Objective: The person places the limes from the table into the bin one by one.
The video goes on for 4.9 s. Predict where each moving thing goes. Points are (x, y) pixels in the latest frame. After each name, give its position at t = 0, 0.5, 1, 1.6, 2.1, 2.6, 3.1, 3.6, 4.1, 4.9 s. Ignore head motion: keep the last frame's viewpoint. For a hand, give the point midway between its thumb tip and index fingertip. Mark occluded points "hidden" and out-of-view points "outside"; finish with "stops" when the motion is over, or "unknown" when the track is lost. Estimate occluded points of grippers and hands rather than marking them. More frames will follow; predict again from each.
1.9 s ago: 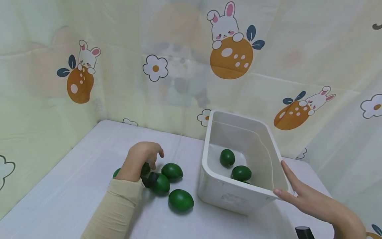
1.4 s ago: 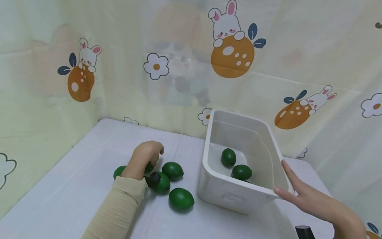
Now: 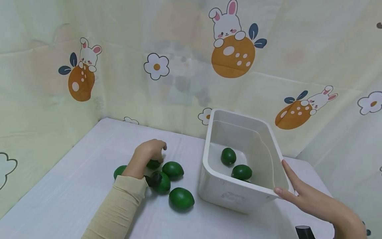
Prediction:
green lime: (153, 163) (156, 162) (156, 163) (158, 158) (157, 157) (158, 157) (158, 157) (157, 157) (157, 157) (159, 150)

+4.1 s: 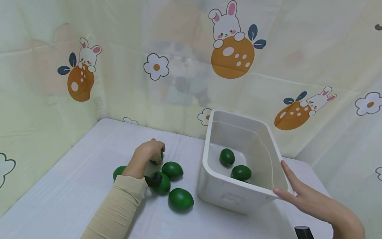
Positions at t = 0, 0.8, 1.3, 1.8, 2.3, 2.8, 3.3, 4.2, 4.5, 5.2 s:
green lime: (157, 157) (159, 151) (160, 145) (160, 139) (162, 133) (168, 127) (180, 126) (214, 136) (225, 145) (227, 151)
left hand: (169, 156) (169, 150) (170, 144) (171, 138) (174, 131) (181, 126) (193, 126) (225, 143) (236, 152) (238, 158)

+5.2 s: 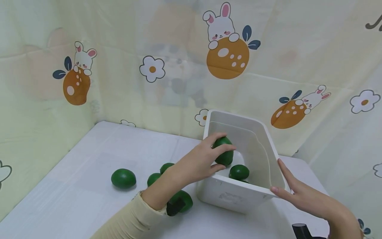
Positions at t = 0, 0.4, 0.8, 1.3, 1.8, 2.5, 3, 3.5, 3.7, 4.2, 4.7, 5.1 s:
green lime: (223, 151) (222, 150) (211, 167) stops
green lime: (167, 169) (167, 169) (167, 169) (167, 169) (167, 169) (167, 169) (167, 169) (171, 172) (172, 172) (175, 168) stops
left hand: (235, 157) (235, 156) (232, 154) (227, 148) (214, 136) (189, 146) (186, 166) (184, 171) (184, 172) (184, 168) (184, 172) (185, 171)

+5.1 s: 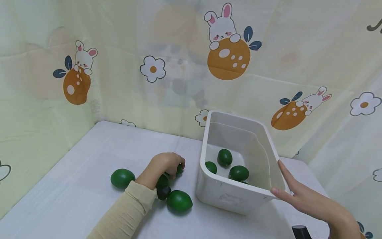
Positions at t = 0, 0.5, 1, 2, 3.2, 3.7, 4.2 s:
green lime: (177, 171) (179, 164) (181, 155) (186, 141) (197, 138) (197, 136) (206, 132)
left hand: (184, 172) (187, 166) (190, 156) (197, 139) (208, 135) (209, 133) (219, 133)

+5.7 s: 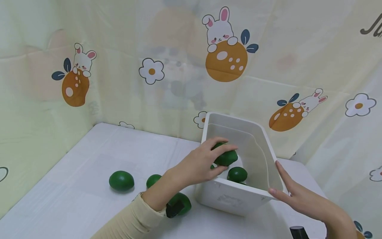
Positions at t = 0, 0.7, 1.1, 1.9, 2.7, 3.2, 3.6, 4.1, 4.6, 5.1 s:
green lime: (224, 155) (227, 177) stops
green lime: (153, 181) (153, 181) (153, 181) (153, 181) (159, 187) (159, 185) (161, 181) (170, 175) (176, 170) (177, 169)
left hand: (236, 157) (230, 151) (205, 139) (181, 172) (174, 182) (174, 179) (179, 174) (184, 171) (184, 170) (185, 167)

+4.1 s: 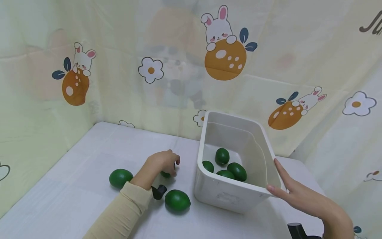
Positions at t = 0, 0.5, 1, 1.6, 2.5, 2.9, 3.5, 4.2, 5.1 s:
green lime: (167, 171) (174, 167) (175, 166) (174, 164) (175, 155) (175, 149) (176, 141) (180, 134) (185, 130)
left hand: (183, 169) (183, 168) (184, 165) (183, 165) (186, 154) (188, 148) (190, 140) (194, 132) (201, 130)

